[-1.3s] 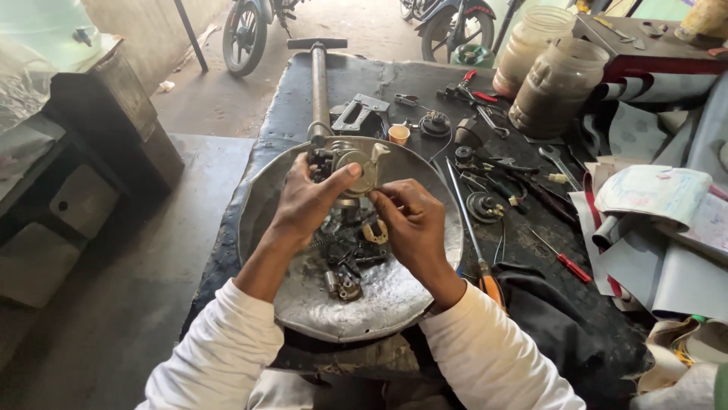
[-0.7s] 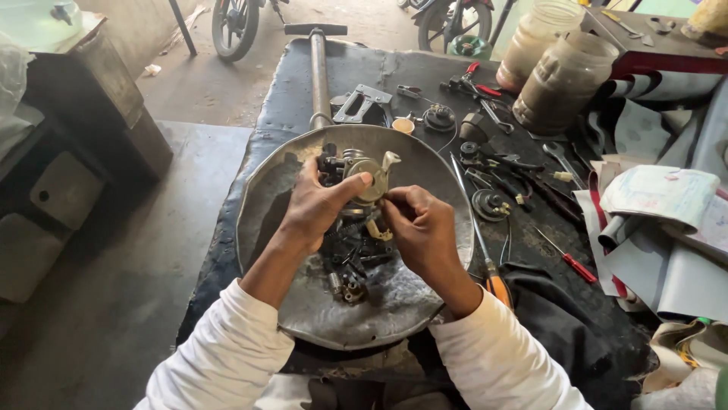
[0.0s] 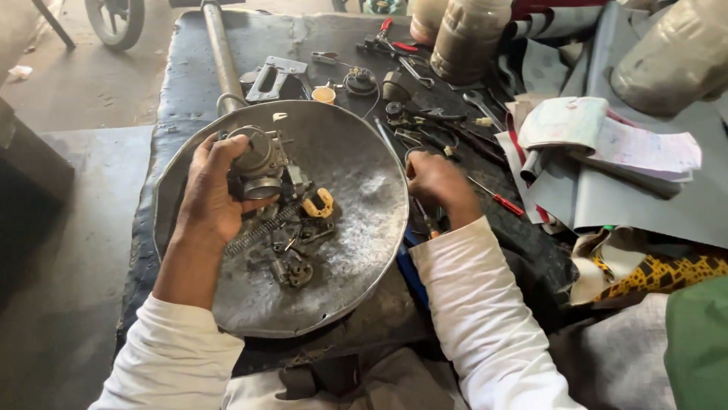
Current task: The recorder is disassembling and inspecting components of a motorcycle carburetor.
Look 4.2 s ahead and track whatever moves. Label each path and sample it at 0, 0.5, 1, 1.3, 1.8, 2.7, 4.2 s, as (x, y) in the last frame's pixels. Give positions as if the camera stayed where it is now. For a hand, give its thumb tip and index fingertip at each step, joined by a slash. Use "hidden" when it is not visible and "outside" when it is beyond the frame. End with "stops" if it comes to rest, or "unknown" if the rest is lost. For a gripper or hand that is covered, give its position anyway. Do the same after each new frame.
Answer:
metal carburetor body: (255, 159) (243, 154) (242, 152) (236, 159) (244, 170) (246, 157) (250, 160)
large orange-handled screwdriver: (420, 207) (438, 116) (403, 18) (394, 89) (387, 151) hidden hidden
small red-handled screwdriver: (496, 197) (496, 197) (496, 197) (496, 197) (496, 197) (315, 106) (259, 140)
left hand: (237, 141)/(235, 128) (222, 134)/(208, 126) (235, 136)/(193, 129) (234, 145)/(198, 130) (240, 152)/(204, 135) (245, 141)/(208, 130) (247, 145)/(198, 132)
right hand: (405, 185)/(409, 175) (456, 115)/(445, 103) (390, 67)/(400, 72) (417, 82)/(422, 85) (386, 165)/(390, 162) (364, 86)/(362, 64) (291, 119)/(290, 90)

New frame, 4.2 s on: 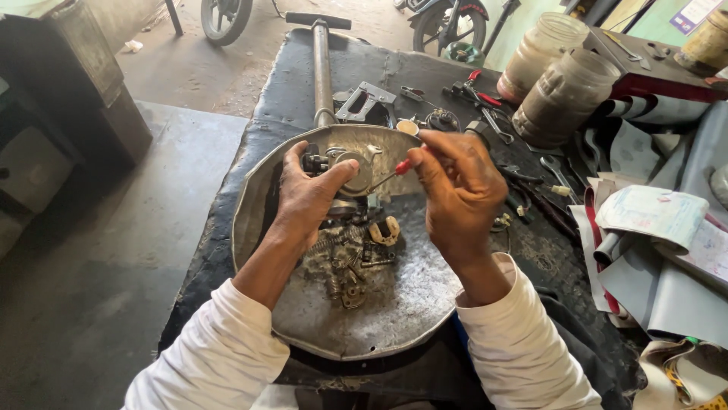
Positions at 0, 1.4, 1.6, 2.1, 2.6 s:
small red-handled screwdriver: (396, 172) (409, 163) (411, 168) (410, 163) hidden
right hand: (414, 155)/(422, 129) (431, 145)/(432, 123) (421, 153)/(434, 126) (429, 147)/(441, 119) (375, 188)/(384, 186)

